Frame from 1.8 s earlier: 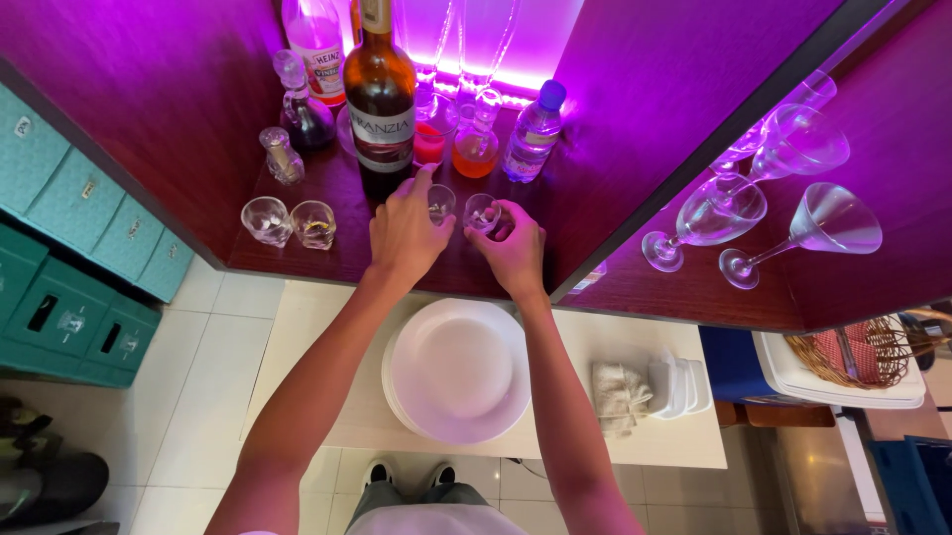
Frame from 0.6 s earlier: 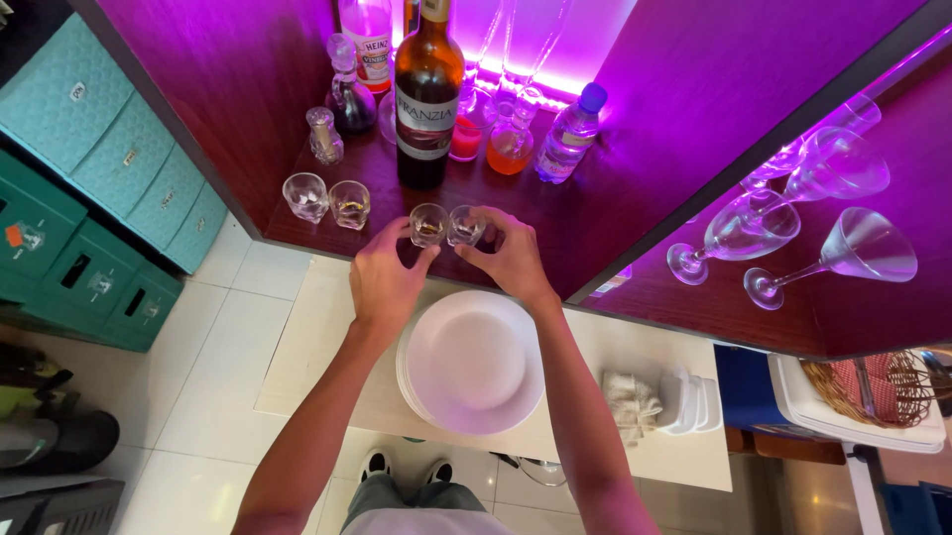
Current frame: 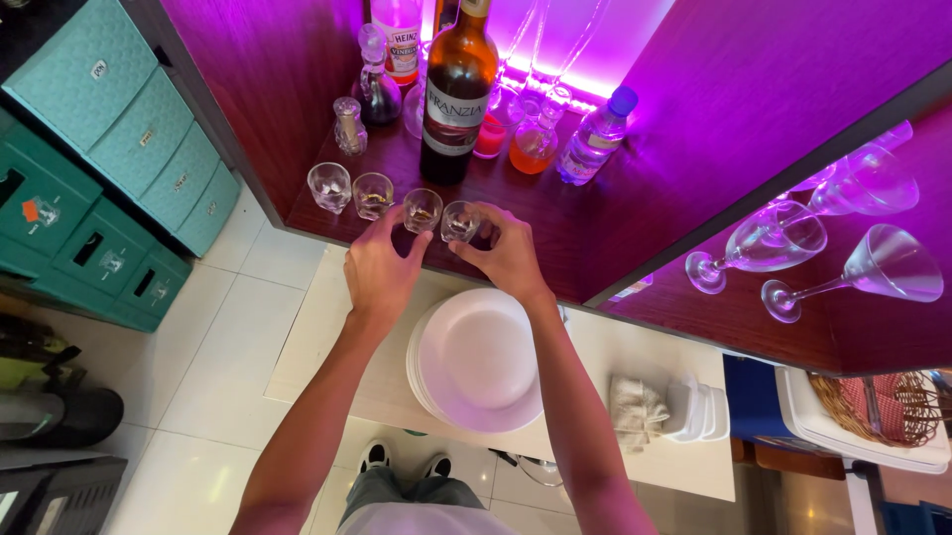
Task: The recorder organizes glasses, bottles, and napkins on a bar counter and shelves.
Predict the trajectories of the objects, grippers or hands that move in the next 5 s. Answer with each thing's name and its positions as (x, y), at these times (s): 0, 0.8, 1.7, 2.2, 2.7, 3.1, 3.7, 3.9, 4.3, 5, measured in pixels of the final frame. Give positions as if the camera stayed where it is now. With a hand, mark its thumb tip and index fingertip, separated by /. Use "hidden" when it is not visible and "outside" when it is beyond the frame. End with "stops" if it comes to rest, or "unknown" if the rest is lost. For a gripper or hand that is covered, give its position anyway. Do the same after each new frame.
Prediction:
Franzia wine bottle: (458, 92) (458, 92) (458, 92) (483, 74) (486, 81) (520, 95) (562, 140) (566, 154) (566, 163) (576, 154)
left hand: (428, 234)/(403, 207) (421, 245)/(387, 212) (426, 196)/(397, 125) (473, 116)/(451, 15) (477, 120)/(476, 62) (513, 135)/(513, 80) (550, 184)/(549, 129) (554, 194)/(558, 150) (555, 203)/(552, 157) (558, 214)/(555, 115)
right hand: (452, 248)/(469, 206) (446, 247)/(467, 198) (520, 199)/(542, 136) (469, 120)/(509, 47) (464, 130)/(480, 78) (500, 146)/(516, 90) (534, 193)/(557, 138) (537, 206)/(560, 156) (539, 212)/(562, 166) (551, 224)/(596, 174)

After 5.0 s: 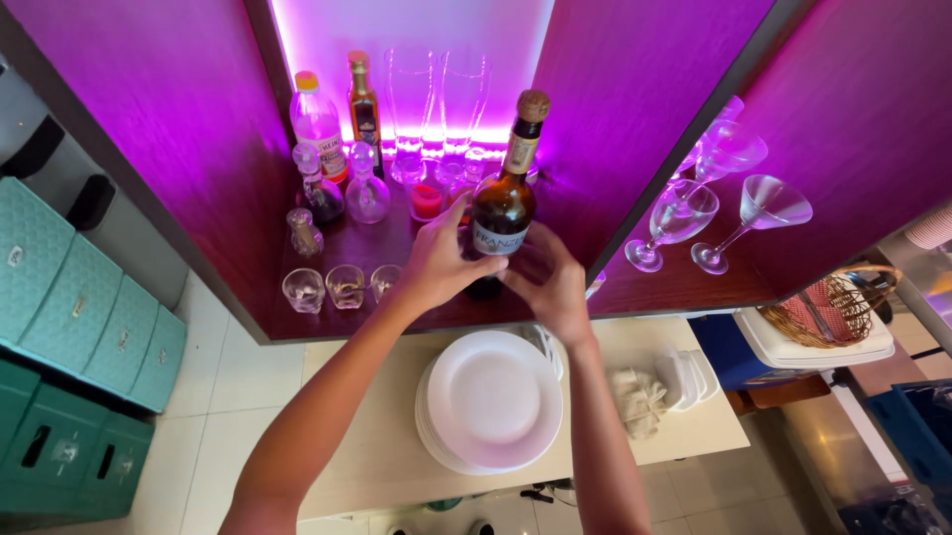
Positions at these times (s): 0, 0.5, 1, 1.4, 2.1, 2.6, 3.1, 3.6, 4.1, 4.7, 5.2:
Franzia wine bottle: (501, 213) (503, 216) (521, 212) (530, 207) (533, 209) (534, 211) (542, 214) (547, 221) stops
small glass shaker: (303, 232) (303, 232) (303, 232) (303, 232) (303, 232) (303, 232) (303, 232) (303, 232) (303, 232) (303, 232) (311, 253)
left hand: (505, 263)/(474, 189) (505, 260)/(487, 198) (524, 258)/(499, 195) (535, 251)/(510, 194) (538, 251)/(516, 193) (539, 254)/(509, 196) (542, 266)/(504, 197) (465, 327)/(444, 276) (430, 388)/(409, 341) (322, 316)/(309, 278) (320, 315)/(311, 285)
right hand: (502, 272)/(521, 222) (488, 294)/(514, 265) (510, 283)/(532, 258) (516, 279)/(540, 256) (520, 280)/(540, 260) (524, 280)/(546, 259) (530, 293)/(555, 266) (520, 337)/(520, 297) (479, 383)/(466, 337) (319, 262)/(300, 228) (311, 255)/(280, 230)

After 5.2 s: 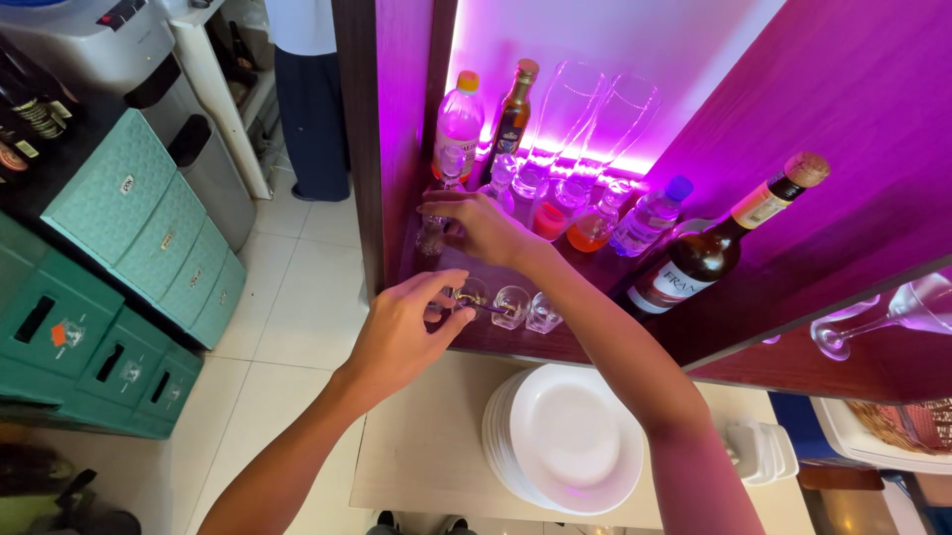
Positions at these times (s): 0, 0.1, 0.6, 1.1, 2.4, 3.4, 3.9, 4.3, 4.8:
small glass shaker: (431, 233) (430, 234) (448, 236) (542, 250) (754, 436) (805, 383) (769, 354) (762, 351) (753, 346)
left hand: (471, 312)/(464, 278) (469, 313)/(463, 278) (478, 335)/(471, 291) (516, 340)/(508, 304) (801, 500)/(794, 442) (834, 415)/(827, 376) (787, 374)/(776, 343) (784, 373)/(770, 341) (792, 399)/(781, 351)
right hand: (444, 240)/(421, 208) (442, 242)/(415, 211) (458, 241)/(441, 215) (556, 265)/(553, 219) (760, 497)/(776, 442) (801, 415)/(819, 381) (777, 379)/(787, 348) (767, 376)/(776, 347) (763, 372)/(771, 341)

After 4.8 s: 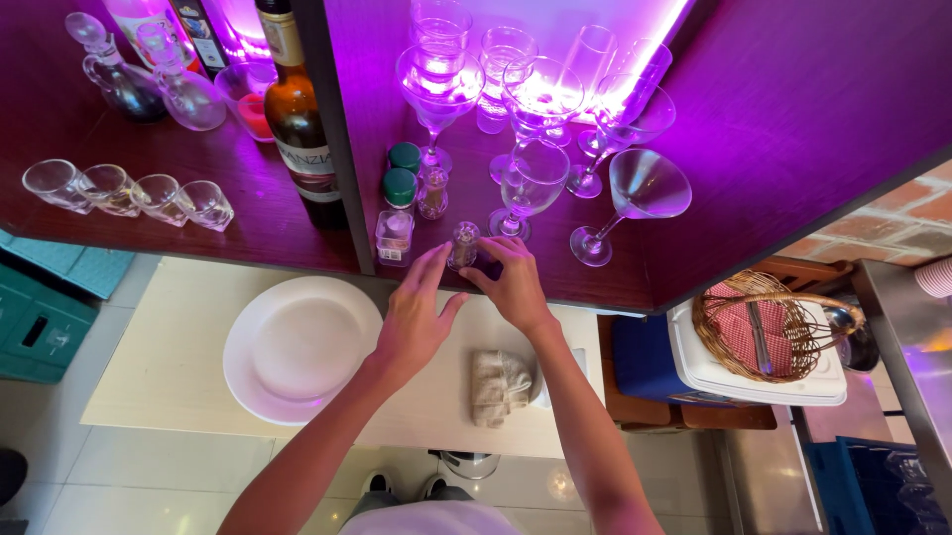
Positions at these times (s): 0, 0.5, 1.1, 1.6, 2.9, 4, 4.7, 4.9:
small glass shaker: (463, 245) (441, 225) (434, 217) (435, 210) (354, 223) hidden hidden hidden
glass cruet with dark liquid: (123, 82) (123, 82) (123, 82) (123, 82) (123, 82) (123, 82) (135, 91) (139, 94)
left hand: (465, 297)/(445, 241) (455, 283)/(433, 235) (466, 266)/(431, 229) (466, 265)/(430, 227) (265, 360)/(253, 309) (14, 294)/outside (22, 25)/outside (62, 12)/outside
right hand: (464, 273)/(480, 238) (449, 252)/(457, 219) (447, 242)/(449, 209) (447, 240)/(451, 205) (310, 363)/(306, 310) (96, 283)/(84, 230) (102, 75)/(103, 20) (128, 60)/(132, 6)

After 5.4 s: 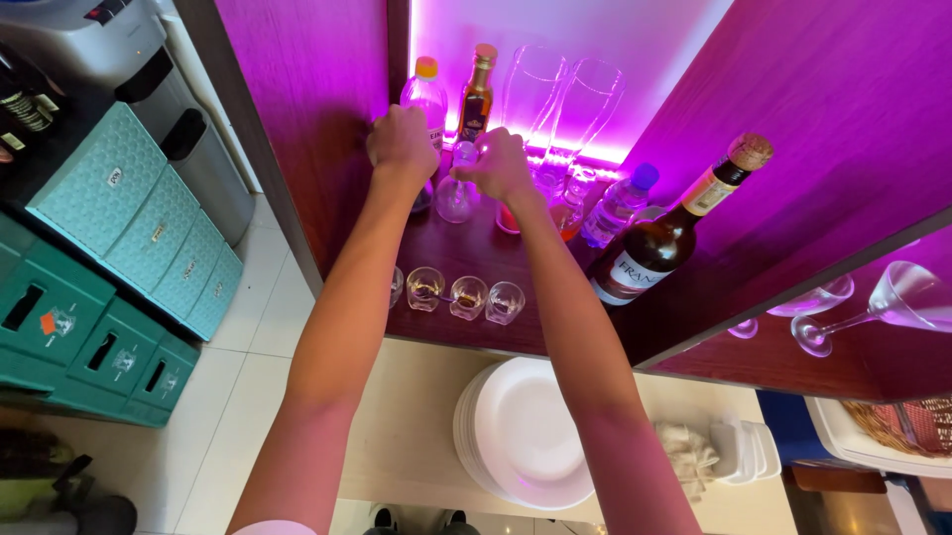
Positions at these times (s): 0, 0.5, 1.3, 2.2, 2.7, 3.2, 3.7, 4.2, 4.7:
glass cruet with dark liquid: (418, 193) (423, 196) (425, 222) (422, 226) (416, 224) stops
empty clear glass cruet: (457, 193) (461, 195) (471, 226) (474, 231) stops
left hand: (424, 149)/(415, 130) (429, 151)/(418, 133) (427, 188)/(420, 161) (422, 195)/(417, 173) (463, 240)/(463, 202) (431, 322)/(446, 269) (416, 314)/(419, 286) (389, 302)/(412, 273) (390, 296)/(409, 277)
right hand: (455, 173)/(478, 167) (462, 171)/(480, 171) (473, 203)/(490, 202) (476, 209)/(496, 212) (511, 266)/(527, 226) (495, 335)/(501, 265) (504, 337)/(494, 268) (475, 333)/(475, 267) (475, 332)/(471, 269)

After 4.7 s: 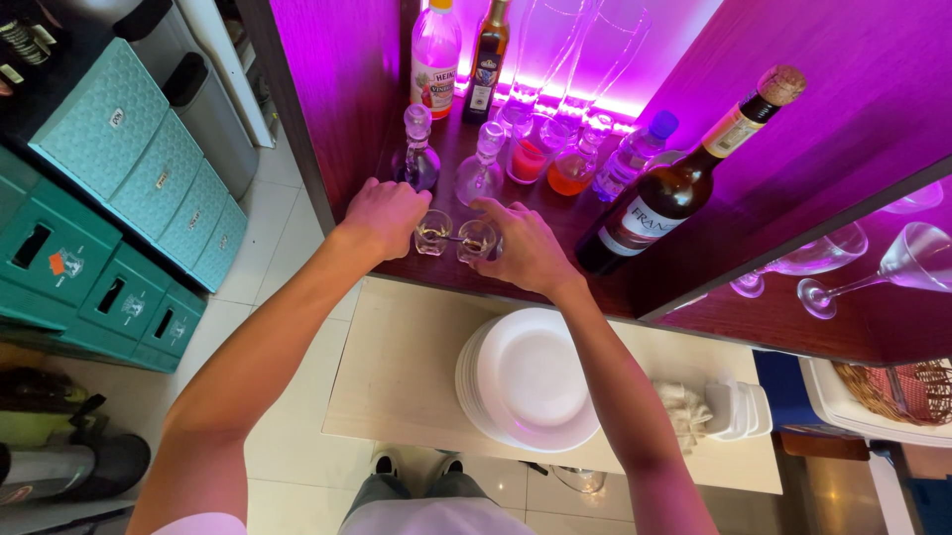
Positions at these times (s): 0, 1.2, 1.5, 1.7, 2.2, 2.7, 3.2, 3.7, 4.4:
bundle of folded napkins: (684, 415) (684, 415) (684, 415) (684, 415) (684, 415) (684, 415) (669, 420) (666, 418) (655, 418)
left hand: (391, 232)/(411, 215) (521, 485)/(525, 451) outside outside (555, 480)/(552, 463) (633, 500)/(636, 482) (677, 458)/(689, 421) (670, 446)/(684, 414) (664, 437)/(674, 403)
right hand: (474, 267)/(472, 205) (600, 479)/(616, 456) outside outside (682, 526)/(689, 496) (723, 515)/(733, 493) (685, 460)/(702, 432) (679, 455)/(694, 427) (664, 443)/(682, 416)

